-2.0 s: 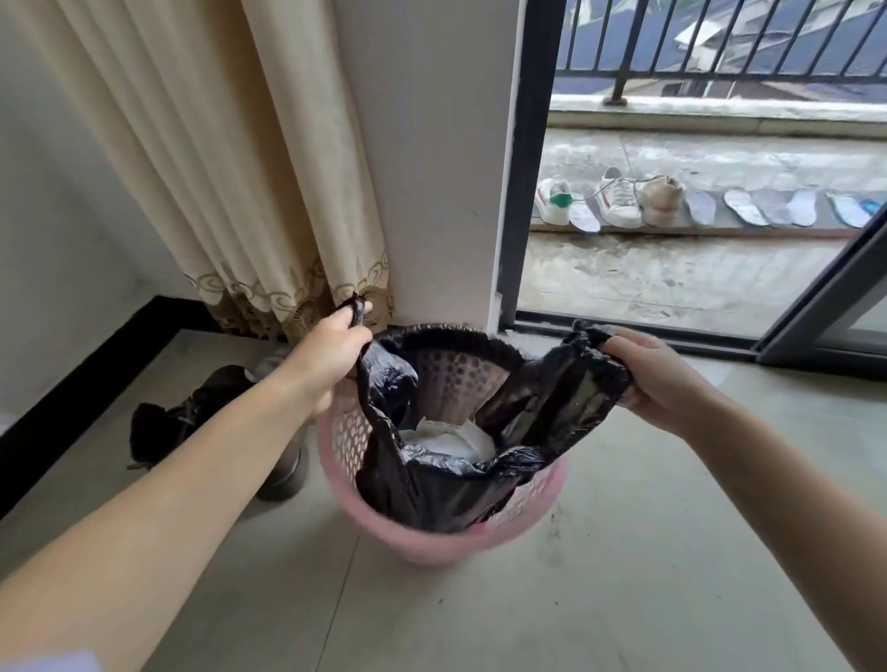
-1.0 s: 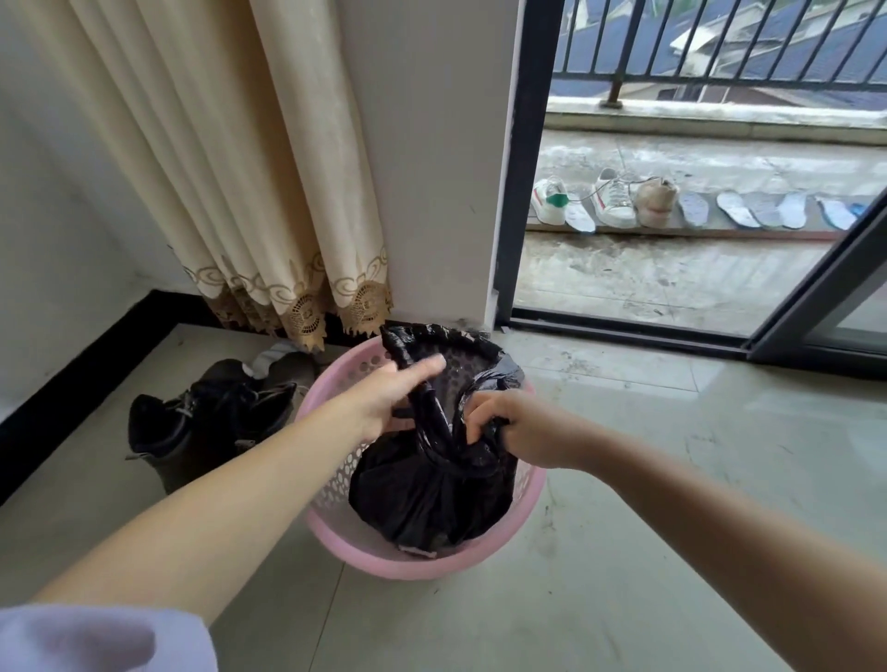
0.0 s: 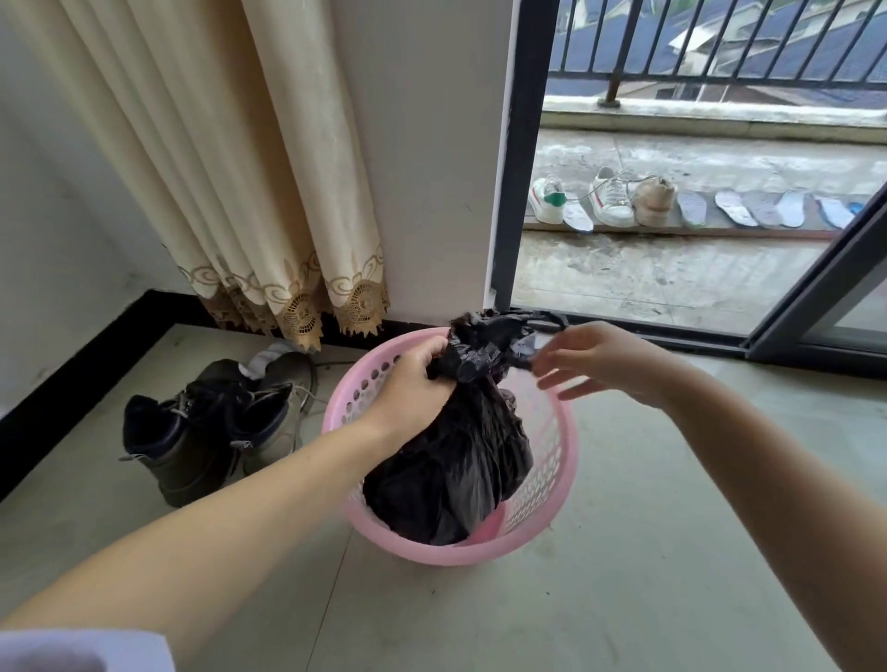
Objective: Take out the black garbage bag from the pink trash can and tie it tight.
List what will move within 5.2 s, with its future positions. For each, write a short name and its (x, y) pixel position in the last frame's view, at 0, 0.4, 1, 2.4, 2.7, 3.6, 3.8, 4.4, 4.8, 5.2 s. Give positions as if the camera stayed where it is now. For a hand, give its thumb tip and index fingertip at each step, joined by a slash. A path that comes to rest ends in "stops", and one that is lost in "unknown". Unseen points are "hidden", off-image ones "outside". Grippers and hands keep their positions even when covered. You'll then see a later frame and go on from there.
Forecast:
black garbage bag: (452, 441) (446, 448) (458, 386) (558, 485) (565, 463) (552, 446) (551, 456) (546, 478) (548, 489) (542, 505)
pink perforated trash can: (452, 457) (452, 457) (447, 479) (430, 354) stops
left hand: (462, 373)/(474, 359) (463, 375)/(463, 364) (342, 441)/(332, 437) (508, 380)/(520, 382) (474, 330)/(481, 345) (506, 270)/(497, 283) (546, 299)/(564, 292) (548, 353)/(521, 368) (576, 433)/(592, 423) (538, 376)/(564, 431)
right hand: (540, 362)/(526, 365) (452, 379)/(436, 380) (515, 303)/(508, 305) (552, 437)/(547, 405) (644, 335)/(642, 347) (689, 261)/(684, 267) (576, 337)/(558, 306) (558, 335)/(557, 373) (565, 334)/(527, 381) (570, 393)/(568, 371)

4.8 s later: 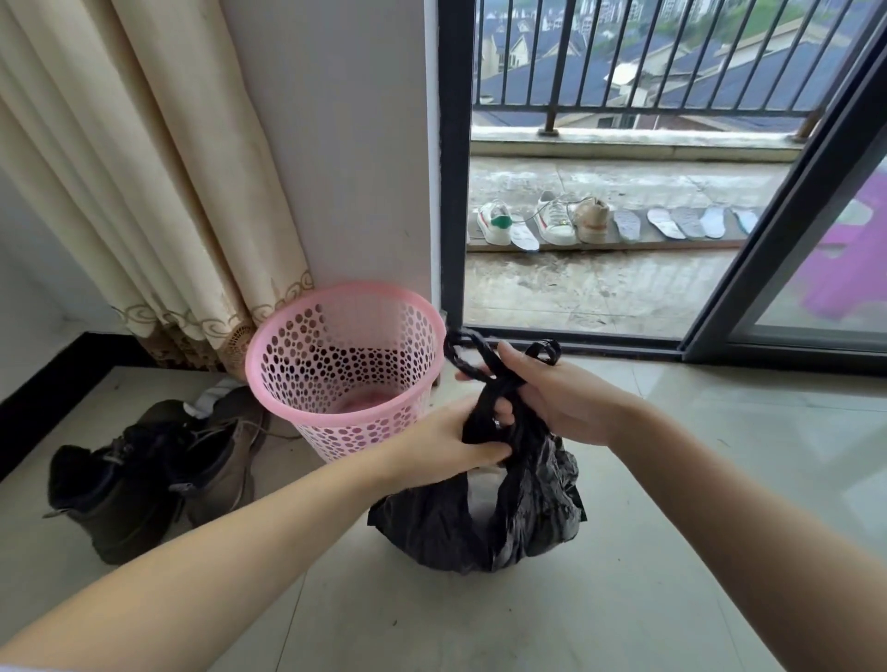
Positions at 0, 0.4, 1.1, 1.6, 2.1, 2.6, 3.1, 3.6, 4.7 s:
black garbage bag: (482, 499) (482, 517) (477, 525) (469, 529) (460, 549) (457, 540) (461, 517) (468, 551) outside
left hand: (508, 442)/(518, 430) (472, 390)/(499, 441) (378, 467)/(358, 487) (334, 477)/(352, 480) (500, 441)/(474, 409) (476, 426)/(482, 430) (472, 392)/(455, 404) (469, 475)/(447, 487) outside
right hand: (489, 348)/(459, 395) (503, 404)/(500, 383) (593, 449)/(603, 470) (613, 463)/(622, 486) (473, 374)/(489, 404) (455, 444)/(464, 437) (495, 382)/(506, 384) (487, 474)/(497, 479) outside/(676, 20)

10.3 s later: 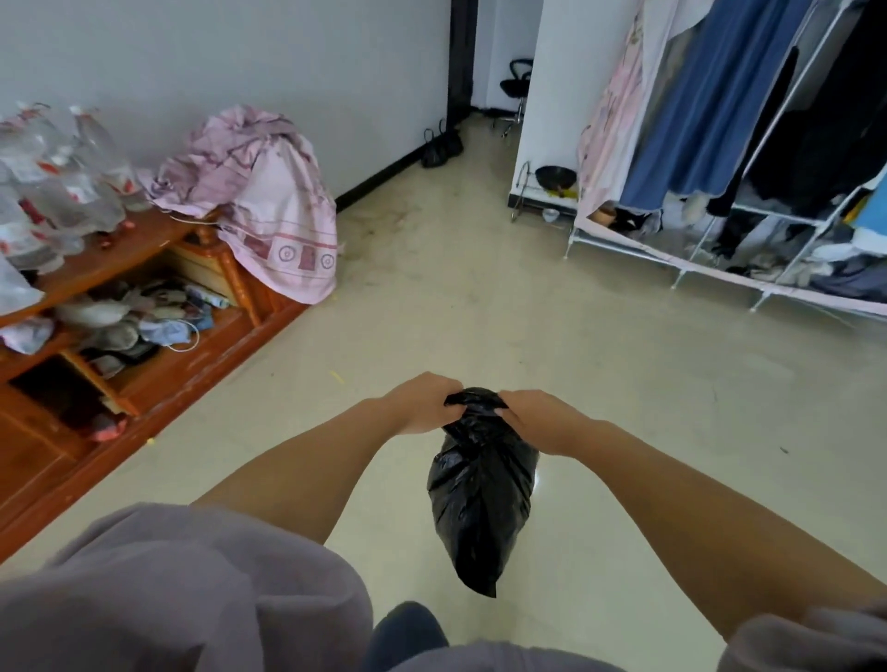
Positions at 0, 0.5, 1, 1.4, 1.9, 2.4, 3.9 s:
black garbage bag: (482, 489) (459, 297) (464, 204) (455, 161) (435, 119) (448, 98) (432, 81)
left hand: (459, 404)/(446, 411) (453, 250)/(450, 256) (456, 174)/(450, 170) (444, 138)/(440, 139) (435, 103)/(432, 104) (443, 82)/(440, 83) (417, 72)/(417, 75)
right hand: (498, 406)/(494, 406) (477, 244)/(480, 255) (474, 170)/(478, 178) (458, 133)/(461, 142) (448, 101)/(448, 107) (452, 80)/(454, 87) (428, 75)/(430, 81)

